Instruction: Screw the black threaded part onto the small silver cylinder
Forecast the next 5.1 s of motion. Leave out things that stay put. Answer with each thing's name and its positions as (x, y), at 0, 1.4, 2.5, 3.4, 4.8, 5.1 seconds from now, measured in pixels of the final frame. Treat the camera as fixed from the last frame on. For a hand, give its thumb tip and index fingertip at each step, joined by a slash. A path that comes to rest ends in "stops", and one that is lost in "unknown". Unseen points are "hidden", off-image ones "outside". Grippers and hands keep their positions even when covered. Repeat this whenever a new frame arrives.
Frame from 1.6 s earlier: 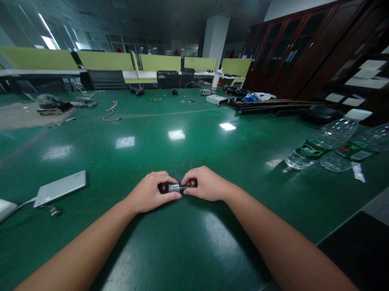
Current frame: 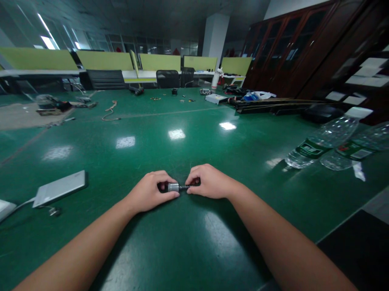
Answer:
right hand: (189, 192)/(186, 188) (192, 190)/(182, 182) (185, 191)/(182, 189) (190, 191)/(187, 189) (192, 191)/(179, 179) (188, 193)/(181, 185)

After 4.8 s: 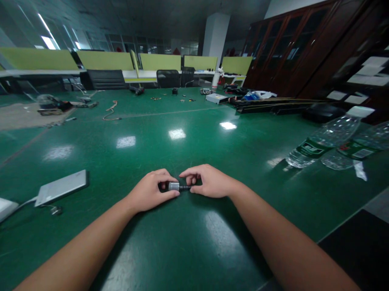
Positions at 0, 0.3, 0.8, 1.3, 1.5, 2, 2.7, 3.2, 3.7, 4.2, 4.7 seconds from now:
black threaded part: (185, 187) (185, 185) (183, 185) (184, 184) (185, 184) (188, 185) (199, 181) (185, 185) stops
right hand: (193, 190)/(179, 179) (189, 192)/(182, 184) (183, 189)/(180, 187) (184, 190)/(182, 187) (185, 189)/(183, 187) (189, 189)/(187, 186) (199, 187)/(196, 184) (190, 191)/(181, 182) (184, 188)/(181, 186) stops

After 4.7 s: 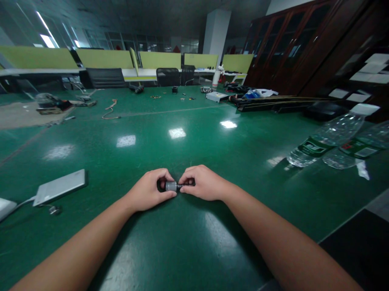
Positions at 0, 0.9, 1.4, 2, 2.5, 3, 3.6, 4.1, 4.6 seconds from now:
black threaded part: (182, 185) (187, 186) (198, 182) (187, 184) (181, 184) (183, 185) (183, 185) (183, 186) (185, 187)
right hand: (182, 189)/(179, 187) (188, 190)/(186, 187) (198, 187)/(196, 184) (189, 189)/(182, 181) (186, 188)/(179, 183) (184, 191)/(180, 185) (182, 190)/(179, 188) (185, 191)/(181, 189) (188, 191)/(185, 188)

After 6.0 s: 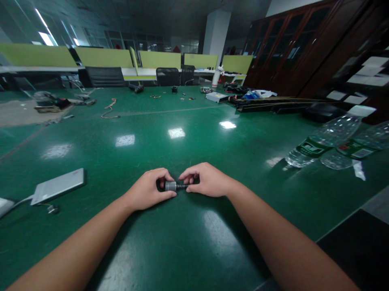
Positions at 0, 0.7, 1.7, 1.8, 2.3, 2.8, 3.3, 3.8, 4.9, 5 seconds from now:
small silver cylinder with shaft: (171, 186) (171, 186) (171, 185) (172, 186) (170, 186) (170, 186) (171, 186) (171, 185) (164, 174) (163, 173)
black threaded part: (182, 186) (182, 186) (183, 185) (185, 186) (187, 186) (198, 182) (195, 183) (181, 184) (175, 172) (175, 171)
left hand: (175, 193)/(171, 186) (175, 193)/(173, 185) (175, 192)/(172, 186) (176, 193)/(172, 186) (175, 193)/(172, 186) (174, 193)/(171, 186) (175, 193)/(171, 187) (177, 189)/(174, 186) (166, 180)/(164, 173) (166, 180)/(163, 173)
right hand: (188, 190)/(179, 183) (186, 189)/(180, 186) (186, 191)/(182, 188) (186, 191)/(183, 188) (191, 190)/(186, 188) (199, 187)/(195, 185) (193, 188)/(189, 185) (186, 187)/(178, 182) (175, 174)/(171, 173) (175, 175)/(171, 172)

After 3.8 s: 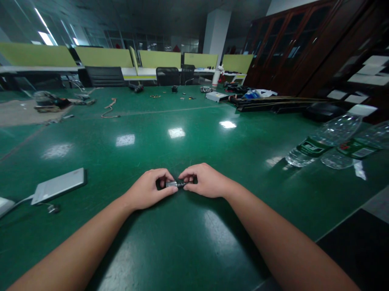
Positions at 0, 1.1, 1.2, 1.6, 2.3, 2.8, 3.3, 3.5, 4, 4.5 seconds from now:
small silver cylinder with shaft: (171, 184) (164, 173) (164, 173) (166, 171) (165, 182) (165, 180) stops
black threaded part: (182, 184) (175, 171) (175, 171) (177, 171) (178, 181) (182, 178) (192, 176) (190, 176) (178, 179) (178, 178)
left hand: (177, 189)/(174, 185) (167, 180)/(164, 173) (167, 179)/(163, 172) (170, 178)/(166, 172) (170, 187)/(164, 183) (169, 186)/(163, 182) (172, 186)/(166, 182) (172, 186)/(166, 182) (171, 186)/(167, 183) (173, 183)/(172, 178)
right hand: (187, 187)/(179, 182) (175, 174)/(172, 172) (176, 175)/(172, 172) (177, 176)/(173, 172) (178, 187)/(176, 182) (182, 182)/(181, 180) (191, 181)/(190, 178) (191, 181)/(189, 178) (179, 186)/(169, 171) (178, 182)/(174, 179)

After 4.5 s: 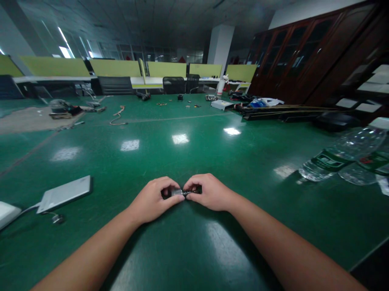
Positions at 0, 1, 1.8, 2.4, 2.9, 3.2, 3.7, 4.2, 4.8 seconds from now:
black threaded part: (187, 192) (189, 194) (195, 193) (202, 191) (188, 195) stops
right hand: (188, 196)/(184, 193) (190, 199)/(186, 196) (196, 197)/(193, 194) (203, 196)/(200, 192) (191, 198)/(184, 187) (188, 194)/(182, 183) (188, 198)/(183, 195) stops

